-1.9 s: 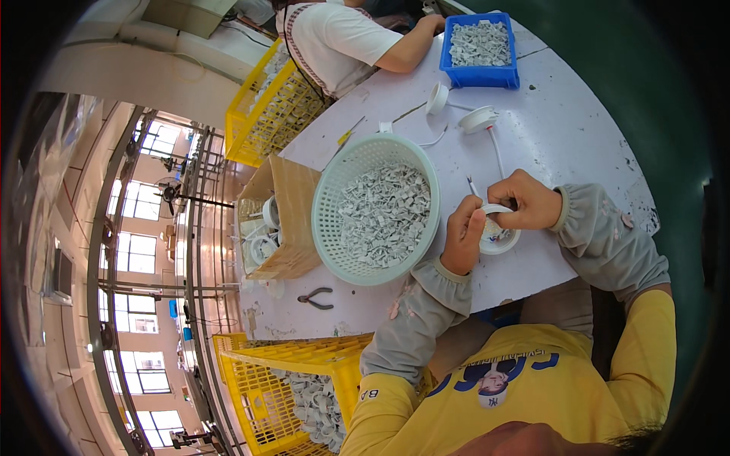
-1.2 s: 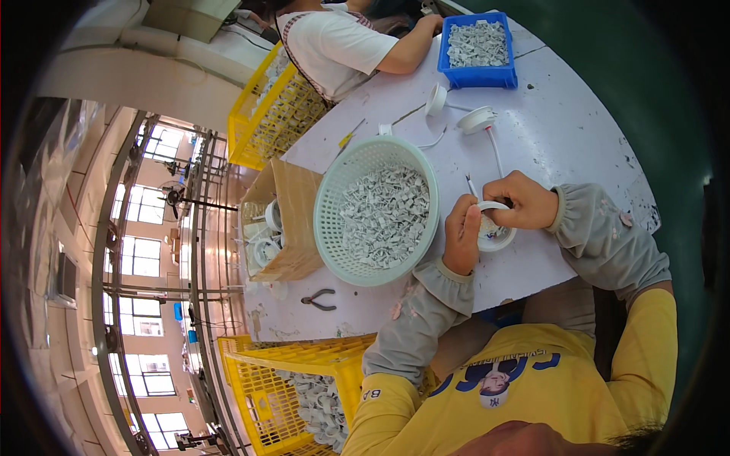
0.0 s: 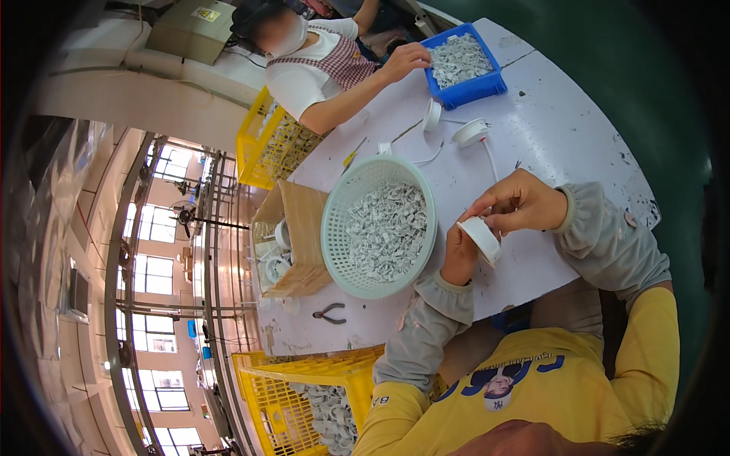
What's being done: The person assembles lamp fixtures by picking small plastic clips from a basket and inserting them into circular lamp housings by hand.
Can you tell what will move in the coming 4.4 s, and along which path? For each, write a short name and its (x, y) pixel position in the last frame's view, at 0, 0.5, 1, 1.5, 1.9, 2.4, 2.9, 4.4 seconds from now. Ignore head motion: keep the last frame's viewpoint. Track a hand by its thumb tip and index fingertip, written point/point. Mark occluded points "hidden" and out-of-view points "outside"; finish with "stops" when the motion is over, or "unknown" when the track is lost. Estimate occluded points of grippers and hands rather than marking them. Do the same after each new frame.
white round lamp housing with wire: (480, 239) (473, 230) (483, 220) (437, 160) (281, 440) hidden hidden hidden
left hand: (471, 219)/(485, 215) (457, 212)/(474, 194) (457, 212)/(484, 207) (466, 199)/(496, 204) (481, 194)/(505, 207) (482, 202)/(497, 214) (475, 206)/(474, 191) (502, 218)/(493, 192)
right hand: (491, 224)/(471, 217) (490, 235)/(482, 215) (500, 217)/(481, 196) (475, 186)/(470, 186) (307, 434)/(292, 427) (483, 134)/(468, 116) (502, 153)/(491, 148) (386, 239)/(384, 236)

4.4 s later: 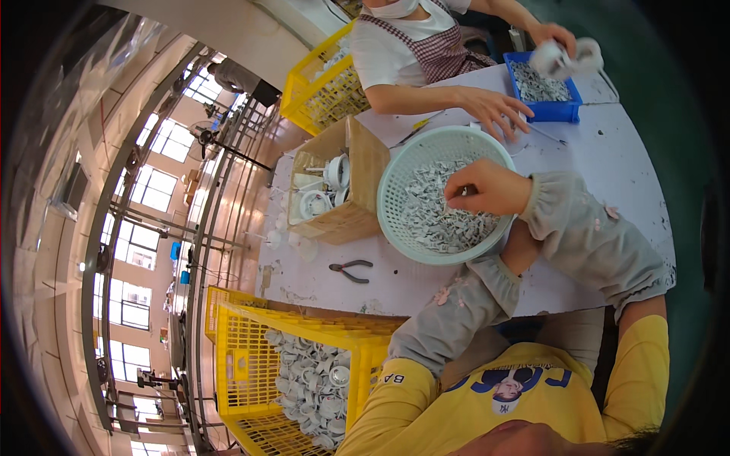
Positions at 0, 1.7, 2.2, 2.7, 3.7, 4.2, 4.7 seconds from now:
white round lamp housing with wire: hidden (547, 227) (555, 232) (556, 235) (554, 241) stops
small white plastic clip: (462, 192) (551, 186) (555, 208) hidden hidden hidden hidden
left hand: (554, 230)/(553, 204) (540, 216)/(538, 218) (551, 227)/(547, 224) (554, 229)/(551, 215) (552, 237)/(547, 231) (553, 236)/(548, 232) (545, 225)/(543, 232)
right hand: (457, 208)/(454, 205) (552, 199)/(550, 205) (564, 212)/(561, 210) (563, 216)/(559, 221) (563, 223)/(557, 228) (564, 237)/(564, 233) (562, 234)/(563, 231)

